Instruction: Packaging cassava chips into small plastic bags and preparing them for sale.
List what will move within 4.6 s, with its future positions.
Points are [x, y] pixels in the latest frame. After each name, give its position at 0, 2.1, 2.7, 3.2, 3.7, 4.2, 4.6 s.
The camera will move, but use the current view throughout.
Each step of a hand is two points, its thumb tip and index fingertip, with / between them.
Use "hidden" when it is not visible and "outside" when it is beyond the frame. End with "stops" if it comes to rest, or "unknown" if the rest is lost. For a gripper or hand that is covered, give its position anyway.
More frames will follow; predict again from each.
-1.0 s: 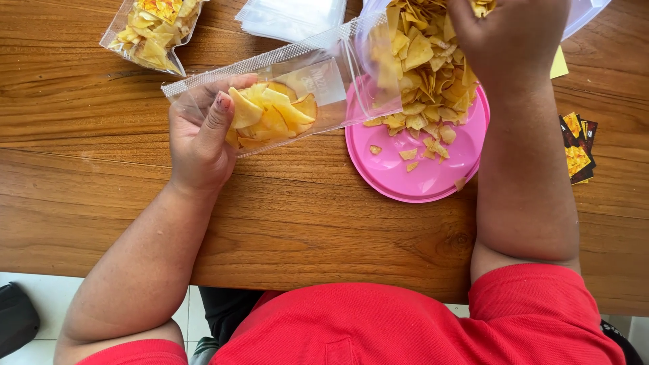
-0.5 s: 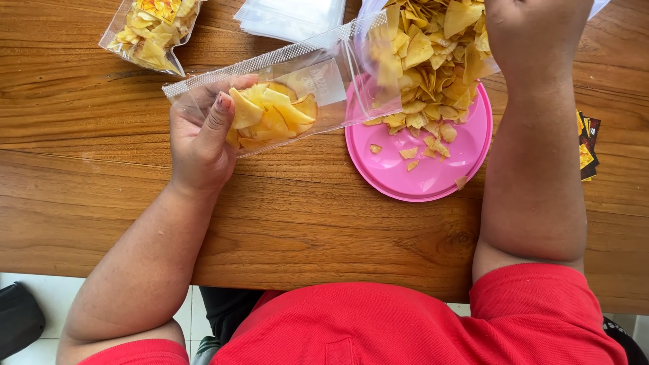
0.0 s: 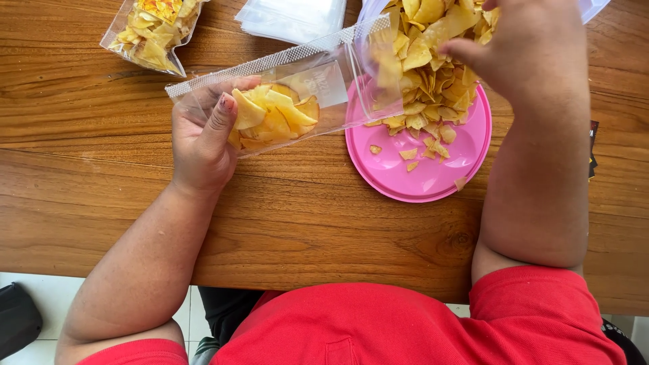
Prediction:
small bunch of cassava chips: hidden hidden outside [449, 17] [457, 4] outside [392, 80]

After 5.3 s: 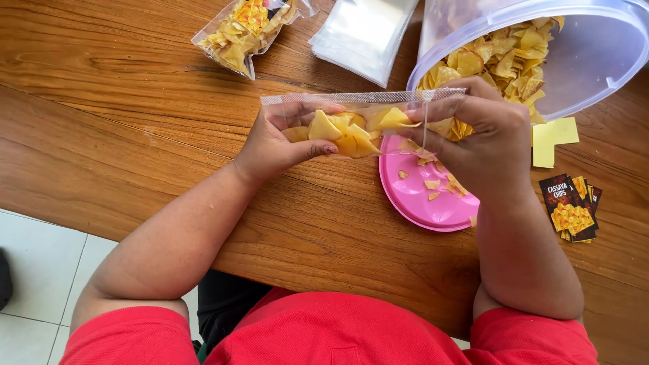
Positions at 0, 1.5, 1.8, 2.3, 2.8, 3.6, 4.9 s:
clear zip pouch partly filled with chips: [360, 126] [361, 128] [364, 130] [363, 129] [357, 130] [364, 141] [375, 157]
small bunch of cassava chips: [390, 120] [402, 122] [392, 134] [381, 133] [363, 134] hidden hidden
left hand: [334, 151]/[338, 113] [327, 150]/[344, 110] [330, 152]/[343, 116] [332, 148]/[338, 117] [330, 150]/[335, 124] [335, 157]/[341, 121] [336, 161]/[345, 129]
right hand: [401, 134]/[415, 115] [444, 123]/[461, 120] [419, 125]/[432, 127] [397, 126]/[404, 126] [401, 125]/[385, 120] [425, 182]/[369, 140] [432, 207]/[394, 186]

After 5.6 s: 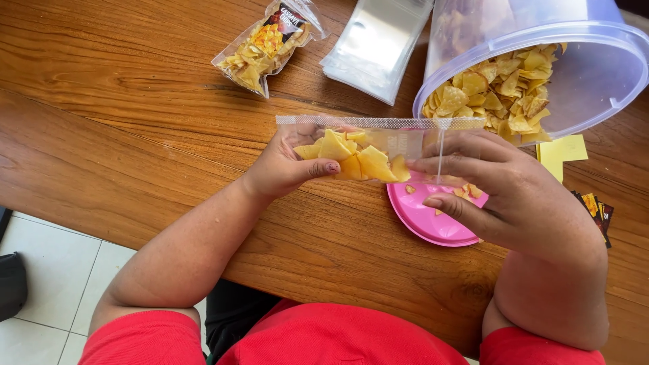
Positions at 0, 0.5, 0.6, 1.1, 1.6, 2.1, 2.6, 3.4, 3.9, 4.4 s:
clear zip pouch partly filled with chips: [377, 150] [376, 147] [376, 150] [405, 123] [427, 111] [442, 92] [464, 87] [360, 153] [366, 145] [356, 194]
left hand: [336, 168]/[349, 131] [333, 164]/[347, 128] [334, 166]/[348, 132] [330, 140]/[334, 115] [330, 145]/[315, 126] [329, 143]/[325, 147] [316, 130]/[318, 68] [283, 141]/[290, 70] [311, 141]/[321, 112] [328, 225]/[356, 200]
right hand: [432, 201]/[414, 168] [408, 207]/[392, 170] [410, 210]/[390, 176] [435, 169]/[417, 148] [452, 159]/[436, 142] [457, 147]/[442, 127] [487, 157]/[466, 133] [396, 186]/[378, 172] [404, 180]/[388, 169] [377, 232]/[375, 216]

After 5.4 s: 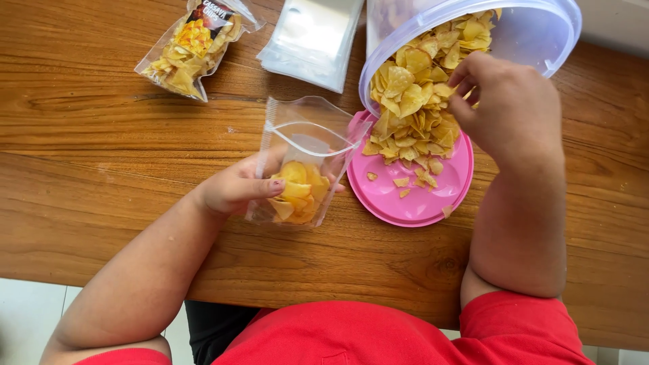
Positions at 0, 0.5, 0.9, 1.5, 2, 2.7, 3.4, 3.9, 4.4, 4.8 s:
clear zip pouch partly filled with chips: [304, 165] [302, 197] [296, 213] [298, 229] [291, 213] [290, 200] [290, 202] [288, 194] [292, 195] [278, 192]
single cassava chip: hidden [386, 147] [328, 198] [305, 227] [298, 225] [285, 209] [285, 220] hidden hidden hidden
left hand: [281, 190]/[324, 160] [282, 194]/[342, 175] [290, 205]/[342, 185] [307, 204]/[339, 206] [290, 194]/[330, 182] [285, 180]/[326, 174] [288, 180]/[327, 175] [281, 174]/[330, 168] [276, 180]/[325, 161] [266, 171]/[312, 158]
right hand: [461, 99]/[457, 89] [396, 132]/[420, 122] [347, 182]/[352, 182] [315, 229]/[321, 209] [333, 192]/[308, 210] [326, 204]/[300, 201] [343, 208]/[316, 201] [454, 162]/[471, 136] [431, 120]/[435, 84] [427, 86]/[429, 54]

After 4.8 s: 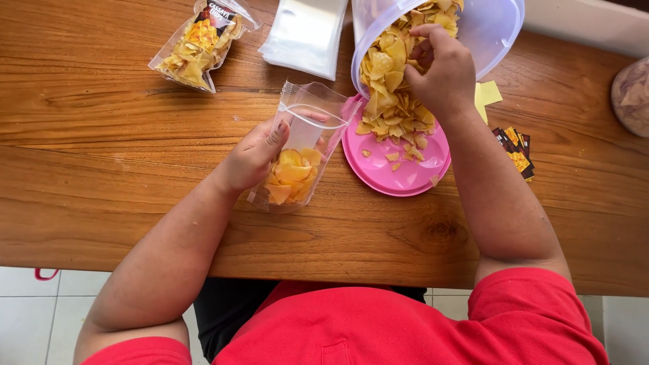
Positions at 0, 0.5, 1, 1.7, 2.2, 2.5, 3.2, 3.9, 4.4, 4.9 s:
clear zip pouch partly filled with chips: [299, 149] [314, 139] [341, 124] [331, 123] [335, 126] [333, 127] [327, 131] [314, 142] stops
few large cassava chips: hidden hidden hidden hidden [420, 51] [417, 45] [409, 88] [351, 119] [334, 125] [340, 131]
left hand: [291, 127]/[325, 121] [298, 113]/[331, 114] [334, 97]/[359, 102] [322, 99]/[352, 107] [325, 102]/[358, 113] [325, 105]/[357, 113] [324, 106]/[354, 113] [324, 115]/[342, 126] [322, 114]/[330, 125] [326, 119]/[340, 111]
right hand: [413, 65]/[412, 37] [429, 12]/[443, 19] [420, 8]/[425, 13] outside [434, 52]/[436, 42] [437, 45]/[423, 38] [436, 65]/[406, 85] [359, 116]/[356, 101] [336, 119]/[339, 110] [336, 129]/[340, 116]

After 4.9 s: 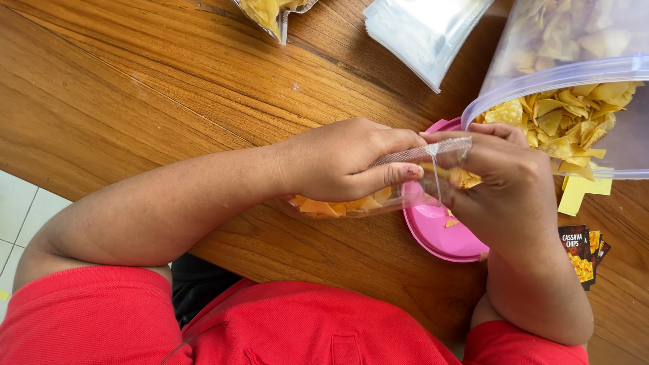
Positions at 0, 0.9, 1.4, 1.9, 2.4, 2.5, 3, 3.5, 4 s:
clear zip pouch partly filled with chips: [377, 191] [373, 198] [383, 189] [382, 195] [378, 199] [379, 197] [389, 189] [392, 188] [394, 180]
few large cassava chips: [416, 177] [406, 199] [406, 187] [408, 195] [416, 192] [418, 192] [427, 188] hidden hidden
left hand: [415, 176]/[432, 161] [410, 181]/[418, 176] [412, 172]/[440, 137] [414, 175]/[446, 146] [413, 178]/[442, 147] [414, 176]/[444, 147] [418, 174]/[446, 147] [423, 171]/[455, 140] [421, 165]/[457, 128]
right hand: [413, 175]/[427, 164] [413, 186]/[408, 176] [402, 172]/[413, 168] [403, 179]/[422, 186] [413, 196]/[395, 192] [422, 194]/[399, 188] [446, 186]/[446, 173] [426, 164]/[444, 171] [443, 217]/[406, 178]

